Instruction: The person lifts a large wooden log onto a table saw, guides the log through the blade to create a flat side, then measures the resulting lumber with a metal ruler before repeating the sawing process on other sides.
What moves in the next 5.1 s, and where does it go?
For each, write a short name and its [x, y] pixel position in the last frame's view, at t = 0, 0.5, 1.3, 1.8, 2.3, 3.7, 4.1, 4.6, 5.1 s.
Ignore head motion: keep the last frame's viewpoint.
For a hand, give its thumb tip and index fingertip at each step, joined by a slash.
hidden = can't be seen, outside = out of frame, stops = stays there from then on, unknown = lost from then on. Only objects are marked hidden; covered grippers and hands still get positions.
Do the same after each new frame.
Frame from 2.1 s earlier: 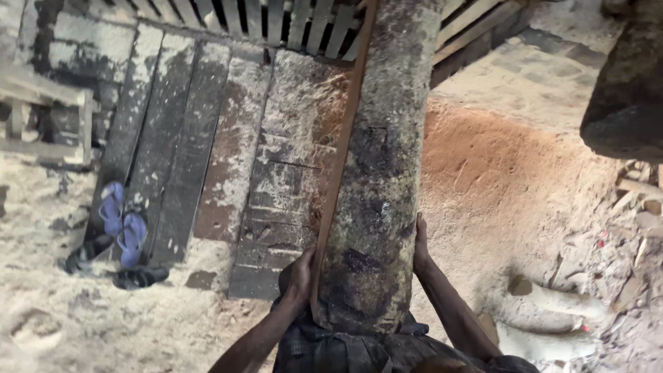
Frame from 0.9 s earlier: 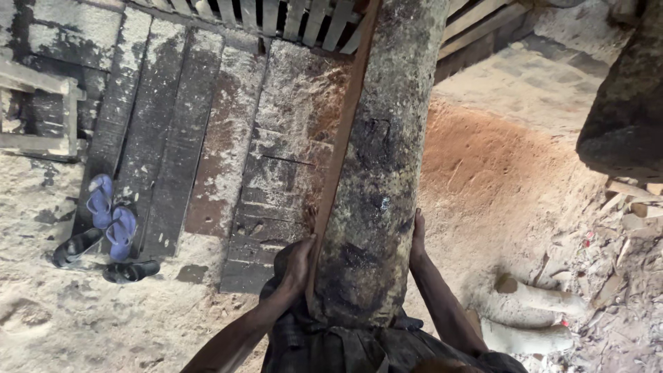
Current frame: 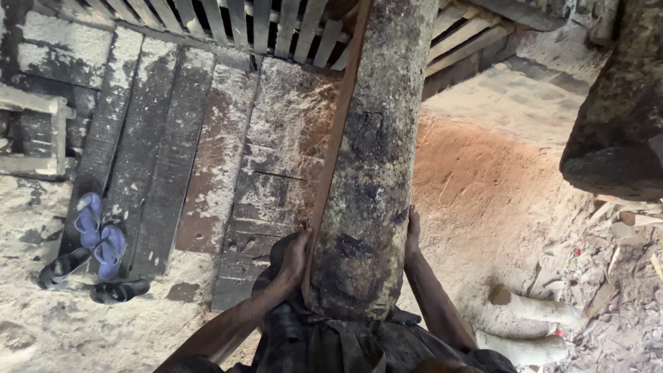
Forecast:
large wooden log (sawn beam): [371, 161] [373, 152] [381, 125] [384, 118] [393, 98] [405, 35] outside outside outside
left hand: [304, 229]/[318, 243] [306, 219]/[320, 232] [316, 195]/[329, 208] [321, 185]/[331, 203] [326, 165]/[339, 184] [340, 81]/[333, 81] [352, 53]/[340, 19] outside outside
right hand: [414, 208]/[385, 203] [414, 198]/[387, 193] [419, 219]/[385, 220] [425, 211]/[393, 208] [432, 194]/[403, 191] [440, 149]/[415, 146] [440, 109]/[423, 97] [448, 71]/[433, 60] [447, 46]/[428, 44]

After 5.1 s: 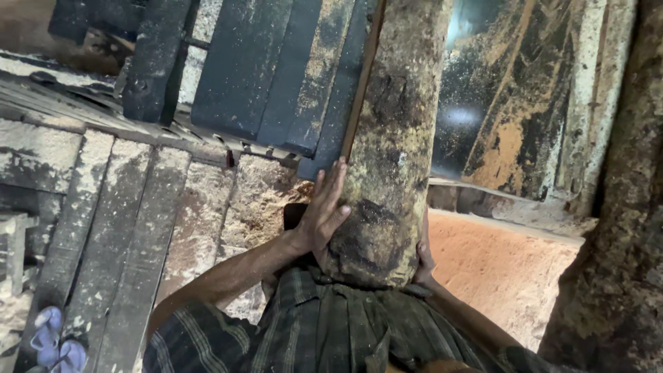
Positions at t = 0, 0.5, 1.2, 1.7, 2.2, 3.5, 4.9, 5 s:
large wooden log (sawn beam): [392, 145] [394, 108] [391, 73] [393, 36] outside outside outside outside
left hand: [343, 202]/[340, 162] [345, 169]/[340, 128] [339, 169]/[332, 120] [336, 136]/[332, 94] [322, 59]/[320, 30] outside outside outside
right hand: [424, 239]/[408, 219] [426, 216]/[405, 206] [419, 195]/[399, 186] [418, 169]/[399, 163] [430, 117]/[411, 113] outside outside outside

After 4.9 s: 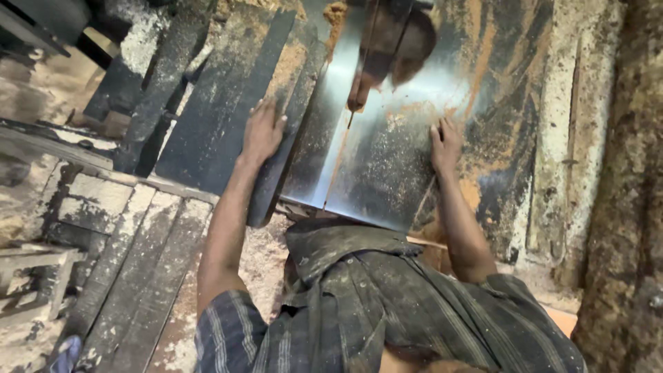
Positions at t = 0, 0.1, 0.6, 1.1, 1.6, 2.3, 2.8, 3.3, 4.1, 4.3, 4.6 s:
large wooden log (sawn beam): [394, 36] [394, 36] [394, 36] [454, 142] [479, 265] [511, 309] [417, 294] [371, 322] [380, 327] [395, 334] [410, 333]
left hand: [283, 117]/[273, 98] [281, 127]/[271, 109] [275, 135]/[265, 117] [274, 132]/[267, 117] [281, 143]/[268, 125] [487, 358]/[499, 354] [373, 362]/[399, 355] outside outside outside outside
right hand: [435, 126]/[441, 122] [437, 141]/[446, 133] [408, 124]/[448, 107] [420, 175]/[466, 132] [464, 365]/[512, 335] outside outside outside outside outside outside

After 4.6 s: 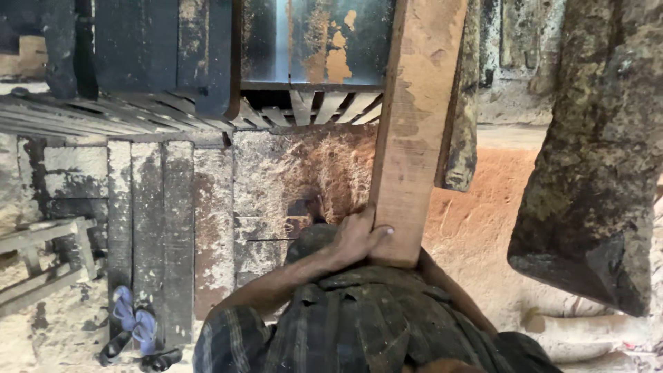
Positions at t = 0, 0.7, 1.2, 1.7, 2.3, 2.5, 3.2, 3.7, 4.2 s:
large wooden log (sawn beam): [414, 135] [421, 72] [402, 148] stops
metal ruler: hidden hidden hidden hidden [454, 174] [427, 204] [432, 155] [436, 122] [389, 166]
left hand: [390, 228]/[375, 213] [35, 116]/outside outside [52, 22]/[55, 14] [382, 159]/[395, 151] [372, 194]/[391, 191] [400, 22]/[406, 16] [386, 116]/[385, 120] [446, 173]/[444, 173]
right hand: [402, 219]/[384, 216] [408, 212]/[405, 205] [409, 220]/[406, 211] [429, 184]/[478, 160] [440, 201]/[497, 189] [466, 216]/[472, 212] [526, 21]/[524, 23] [492, 132]/[487, 133] [470, 170]/[468, 165]

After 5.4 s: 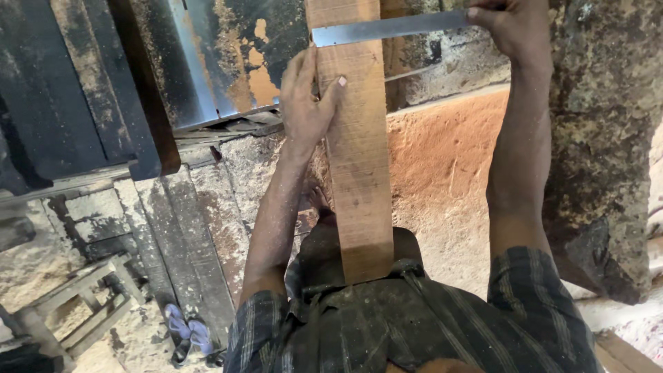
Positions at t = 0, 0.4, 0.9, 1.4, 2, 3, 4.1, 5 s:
large wooden log (sawn beam): [355, 135] [354, 128] [347, 123] [352, 170] [324, 213] outside stops
metal ruler: [392, 27] [388, 27] [388, 14] [397, 94] hidden [136, 85] [72, 77] [72, 77]
dark metal saw fence: [88, 88] [88, 88] [88, 88] [88, 88] [88, 88] [88, 88] [112, 116] [119, 137]
left hand: [339, 81]/[310, 47] [339, 79]/[308, 44] [328, 79]/[295, 44] [328, 205]/[318, 173] [322, 238]/[302, 209] outside outside outside
right hand: [473, 13]/[476, 12] [465, 15]/[464, 8] [453, 30]/[455, 28] [423, 174]/[425, 166] [460, 231]/[447, 238] [148, 165]/[139, 128] [7, 169]/outside outside

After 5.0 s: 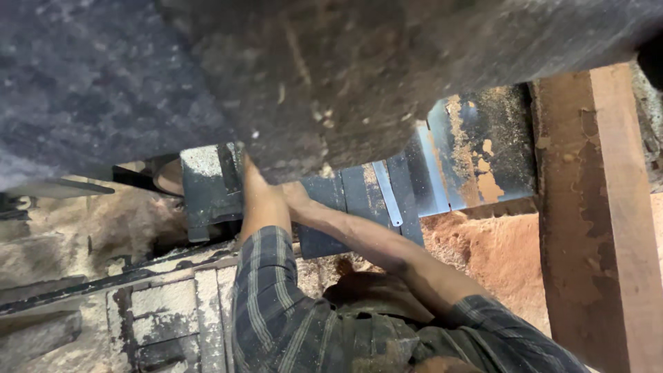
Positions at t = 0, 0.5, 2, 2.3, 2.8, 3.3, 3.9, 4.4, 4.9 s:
large wooden log (sawn beam): [596, 212] [596, 212] outside outside outside outside outside [616, 268] [614, 262]
dark metal saw fence: [352, 202] [346, 142] [346, 142] [346, 142] [346, 142] [346, 142] [346, 142] [346, 142] hidden
left hand: [269, 106]/[257, 91] [264, 108]/[252, 90] [526, 229]/[533, 197] [550, 254]/[534, 222] outside/[655, 279] outside/[662, 330] [597, 362]/[543, 328] [564, 294]/[516, 266] [528, 271]/[519, 253]
right hand: [265, 202]/[265, 194] [355, 250]/[345, 211] [600, 283]/[644, 260] [616, 293]/[637, 271] [618, 301]/[579, 291] [647, 350]/[597, 346] [631, 365]/[619, 322] [603, 282]/[586, 255] [584, 276]/[566, 257]

